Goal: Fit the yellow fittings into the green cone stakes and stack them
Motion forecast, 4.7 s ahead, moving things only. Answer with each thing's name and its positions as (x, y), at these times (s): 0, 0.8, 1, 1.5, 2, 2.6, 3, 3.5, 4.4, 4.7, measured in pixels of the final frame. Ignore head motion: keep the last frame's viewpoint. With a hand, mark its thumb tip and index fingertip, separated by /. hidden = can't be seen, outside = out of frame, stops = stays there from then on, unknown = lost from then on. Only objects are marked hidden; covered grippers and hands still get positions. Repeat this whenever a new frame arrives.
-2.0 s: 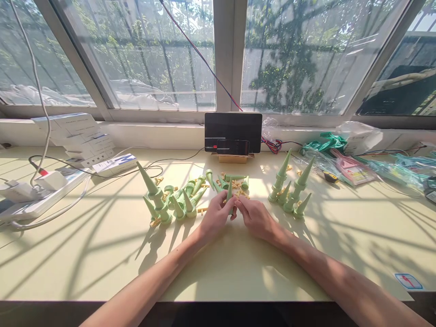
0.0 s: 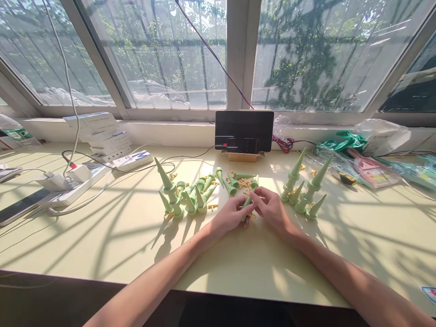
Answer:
green cone stake: (246, 206) (249, 205) (250, 205) (252, 230) (67, 179) (155, 192) (162, 197) (162, 199) (160, 194) (160, 194)
small yellow fitting: (251, 217) (259, 209) (241, 204) (189, 191) (102, 169) hidden hidden hidden hidden hidden
left hand: (258, 203)/(257, 211) (256, 207)/(257, 206) (255, 208)/(254, 211) (254, 230)/(255, 227) (99, 173)/(95, 179) (163, 185)/(161, 185) (169, 192)/(167, 192) (167, 193)/(166, 196) (155, 195)/(156, 198) (198, 208)/(199, 213)
right hand: (250, 193)/(256, 202) (258, 194)/(258, 200) (258, 196)/(258, 203) (268, 189)/(258, 195) (264, 193)/(257, 201) (262, 194)/(256, 202) (261, 195)/(255, 202) (259, 196)/(254, 204) stops

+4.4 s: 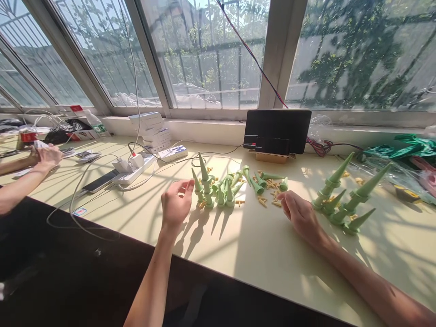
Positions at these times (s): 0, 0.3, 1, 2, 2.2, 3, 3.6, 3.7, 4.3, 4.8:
green cone stake: (249, 179) (249, 179) (249, 179) (249, 179) (249, 179) (249, 179) (249, 179) (249, 177) (259, 182) (279, 191)
left hand: (192, 182)/(192, 185) (231, 198)/(231, 203) (295, 232)/(281, 238) (271, 197)/(270, 199) (267, 195)/(266, 188) (269, 197)/(265, 189) (269, 196)/(263, 192) (266, 195)/(264, 191) (267, 193)/(268, 188) (284, 206)/(288, 198)
right hand: (286, 196)/(278, 202) (285, 195)/(278, 203) (282, 194)/(281, 201) (287, 192)/(284, 184) (285, 193)/(281, 184) (282, 198)/(278, 189) (280, 200)/(276, 192) (280, 200)/(275, 192) (281, 193)/(278, 191) (286, 190)/(275, 192)

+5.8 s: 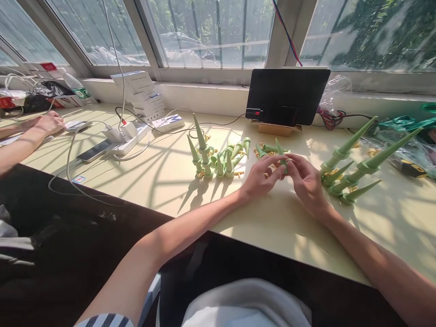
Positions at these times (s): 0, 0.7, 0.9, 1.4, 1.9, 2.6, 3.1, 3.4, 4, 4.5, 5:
green cone stake: (282, 159) (274, 160) (273, 161) (273, 160) (271, 161) (257, 147) (260, 144) (257, 142) (254, 143) (259, 147) (261, 150)
left hand: (285, 167)/(289, 159) (279, 163)/(277, 166) (277, 164)/(275, 168) (277, 164)/(275, 167) (273, 164)/(272, 168) (261, 153)/(261, 156) (266, 154)/(262, 156) (262, 150)/(259, 155) (260, 147)/(259, 150) (262, 149)/(261, 154) (269, 152)/(260, 156)
right hand: (288, 163)/(284, 157) (274, 170)/(276, 161) (272, 170)/(273, 163) (272, 169)/(271, 164) (271, 170)/(270, 165) (277, 166)/(276, 162) (277, 166)/(274, 162) (281, 164)/(277, 160) (280, 167)/(271, 163) (278, 167)/(274, 175) (279, 164)/(276, 166)

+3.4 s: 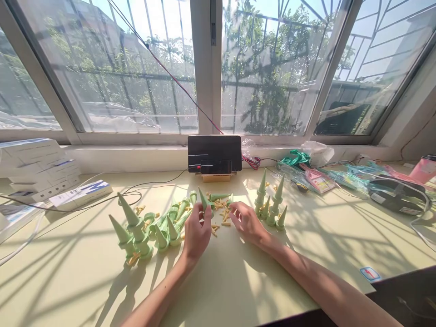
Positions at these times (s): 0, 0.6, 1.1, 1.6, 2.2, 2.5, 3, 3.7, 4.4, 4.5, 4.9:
green cone stake: (204, 202) (202, 202) (208, 205) (210, 208) (214, 206) (215, 206) (214, 206) (215, 206) (221, 211) stops
left hand: (212, 208)/(210, 212) (209, 205)/(209, 206) (211, 206)/(212, 210) (218, 208)/(212, 212) (221, 209)/(220, 212) (222, 209)/(220, 215) (221, 209)/(218, 215) (219, 209)/(221, 214) (224, 213)/(227, 217) stops
right hand: (232, 214)/(228, 211) (232, 217)/(224, 215) (231, 217)/(230, 226) (231, 214)/(229, 217) (228, 213)/(227, 214) (228, 213)/(226, 214) (227, 215)/(225, 215) (229, 215)/(226, 216) stops

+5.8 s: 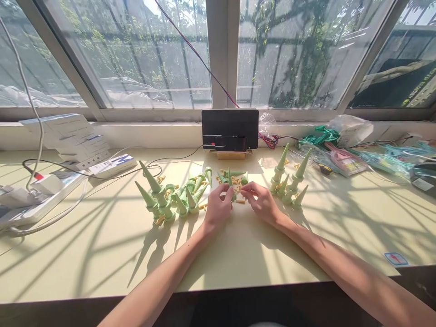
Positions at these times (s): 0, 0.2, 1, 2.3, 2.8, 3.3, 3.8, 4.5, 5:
right hand: (242, 191)/(242, 193) (242, 191)/(243, 195) (239, 192)/(243, 202) (240, 194)/(250, 204) (239, 193)/(245, 204) (239, 192)/(244, 202) (240, 193)/(250, 205) (241, 194)/(252, 203) (239, 193)/(247, 204)

